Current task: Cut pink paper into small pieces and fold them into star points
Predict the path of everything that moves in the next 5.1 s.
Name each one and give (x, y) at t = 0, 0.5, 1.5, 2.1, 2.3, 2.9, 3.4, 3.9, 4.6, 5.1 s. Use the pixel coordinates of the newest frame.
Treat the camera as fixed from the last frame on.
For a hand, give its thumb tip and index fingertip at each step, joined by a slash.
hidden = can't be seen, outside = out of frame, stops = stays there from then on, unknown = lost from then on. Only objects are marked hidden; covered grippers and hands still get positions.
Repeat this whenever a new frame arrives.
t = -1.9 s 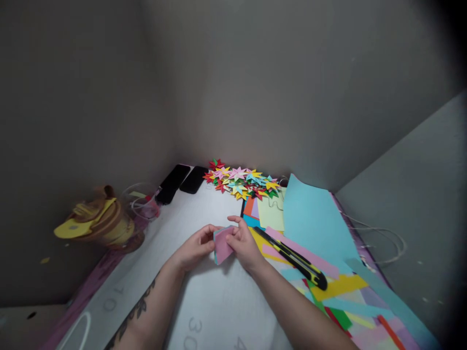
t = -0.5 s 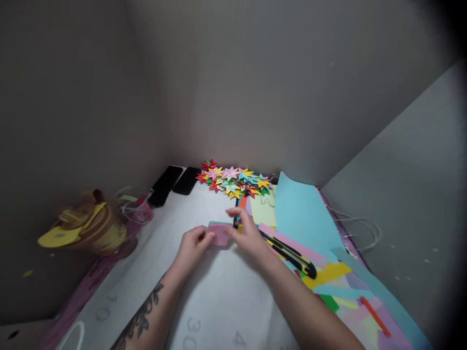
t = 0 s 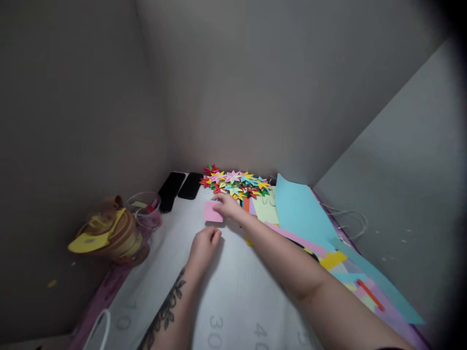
small pink paper square: hidden hidden (207, 208) (228, 215) (235, 243) (228, 240) (232, 241) stops
left hand: (218, 232)/(220, 239) (220, 238)/(222, 244) (222, 240)/(225, 244) (208, 220)/(216, 223) (227, 232)/(225, 227) (224, 239)/(218, 233) (227, 243)/(228, 237) (226, 241)/(225, 236) (226, 248)/(226, 239) (233, 254)/(229, 255)
right hand: (217, 206)/(214, 200) (208, 218)/(206, 215) (213, 219)/(208, 215) (235, 207)/(234, 210) (242, 237)/(242, 235) (243, 249)/(236, 252) (244, 243)/(243, 244) (251, 243)/(243, 241) (243, 251)/(246, 250) (238, 254)/(239, 249)

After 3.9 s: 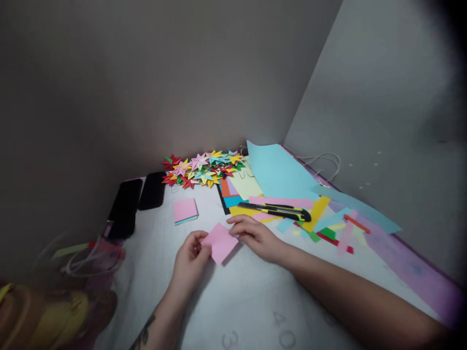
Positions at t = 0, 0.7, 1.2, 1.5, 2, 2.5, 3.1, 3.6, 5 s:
small pink paper square: (220, 243) (222, 244) (220, 245) (224, 245) (223, 246) (226, 245) (229, 249) stops
left hand: (212, 245)/(210, 238) (214, 254)/(211, 243) (223, 259)/(219, 261) (223, 259)/(221, 257) (225, 257)/(224, 267) (223, 255)/(221, 257) (219, 254)/(214, 265) (220, 256)/(214, 269) (219, 257)/(214, 272)
right hand: (240, 234)/(230, 237) (233, 251)/(237, 245) (229, 257)/(230, 247) (230, 253)/(234, 249) (232, 250)/(237, 248) (233, 245)/(239, 247) (235, 246)/(242, 249) stops

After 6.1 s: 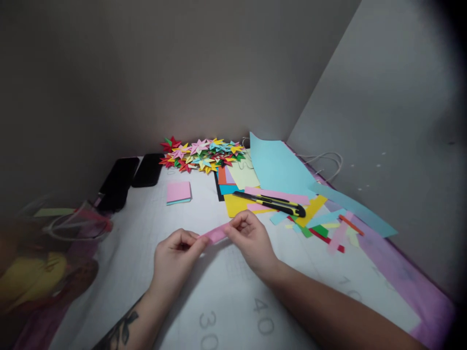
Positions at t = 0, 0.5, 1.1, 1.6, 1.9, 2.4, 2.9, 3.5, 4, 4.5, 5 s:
left hand: (204, 237)/(197, 250) (206, 238)/(198, 251) (206, 239)/(197, 254) (207, 241)/(199, 256) (208, 241)/(198, 242) (208, 239)/(197, 240) (214, 243)/(203, 237) (213, 243)/(202, 237) (211, 243)/(203, 237) (212, 243)/(202, 242) (215, 243)/(204, 241)
right hand: (225, 227)/(235, 226) (226, 227)/(236, 227) (227, 229)/(235, 223) (222, 235)/(230, 223) (225, 232)/(234, 221) (227, 232)/(234, 224) (225, 236)/(228, 231) (224, 239)/(226, 234) (226, 236)/(228, 233) (210, 243)/(216, 240) (242, 213)/(250, 223)

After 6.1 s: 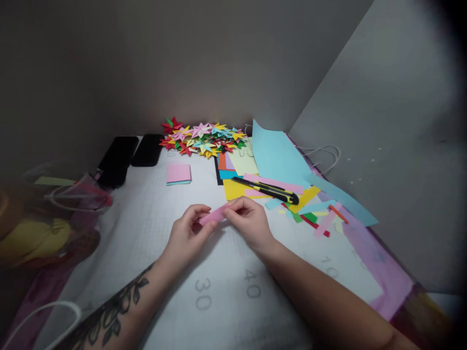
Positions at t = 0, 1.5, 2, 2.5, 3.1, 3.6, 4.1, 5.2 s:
small pink paper square: (214, 216) (223, 206) (217, 208) (220, 211) (215, 224) (208, 217) (212, 215) (211, 214)
left hand: (215, 221)/(210, 213) (216, 223)/(209, 211) (213, 220)/(207, 231) (211, 222)/(211, 228) (207, 221)/(206, 210) (197, 219)/(196, 205) (206, 232)/(215, 231) (206, 236)/(217, 231)
right hand: (224, 210)/(229, 212) (230, 202)/(231, 211) (223, 207)/(230, 218) (235, 204)/(231, 208) (228, 222)/(215, 219) (220, 222)/(211, 231) (223, 220)/(218, 226) (219, 215)/(219, 219)

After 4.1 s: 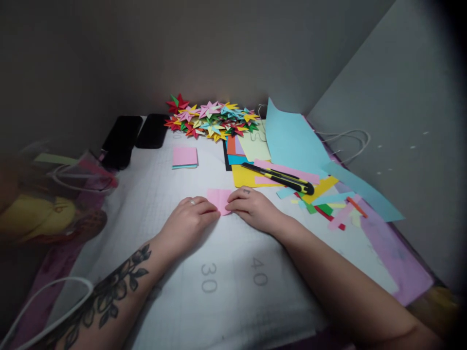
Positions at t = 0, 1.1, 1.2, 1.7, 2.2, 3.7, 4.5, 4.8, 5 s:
left hand: (212, 218)/(221, 218) (212, 222)/(223, 218) (213, 222)/(222, 219) (213, 222)/(219, 219) (209, 225)/(219, 217) (211, 215)/(211, 217) (211, 206)/(210, 211) (212, 204)/(210, 210) (213, 203)/(211, 208)
right hand: (231, 207)/(224, 213) (226, 201)/(225, 206) (226, 201)/(226, 206) (226, 201)/(226, 206) (223, 203)/(226, 203) (225, 218)/(216, 219) (239, 215)/(219, 222) (233, 216)/(218, 222) (231, 216)/(217, 220)

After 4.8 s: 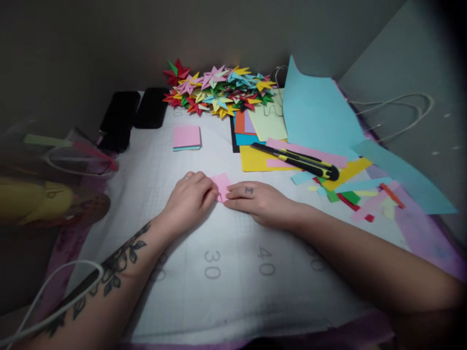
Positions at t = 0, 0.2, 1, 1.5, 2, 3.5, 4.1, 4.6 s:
left hand: (215, 190)/(214, 195) (216, 188)/(215, 193) (215, 190)/(209, 189) (209, 189)/(208, 187) (201, 181)/(204, 179) (223, 213)/(231, 207) (228, 221)/(238, 211) (226, 221)/(235, 214)
right hand: (239, 203)/(222, 208) (236, 203)/(220, 206) (227, 212)/(213, 201) (226, 216)/(221, 205) (237, 207)/(225, 203) (234, 196)/(230, 203) (238, 192)/(236, 200) (236, 186)/(237, 192)

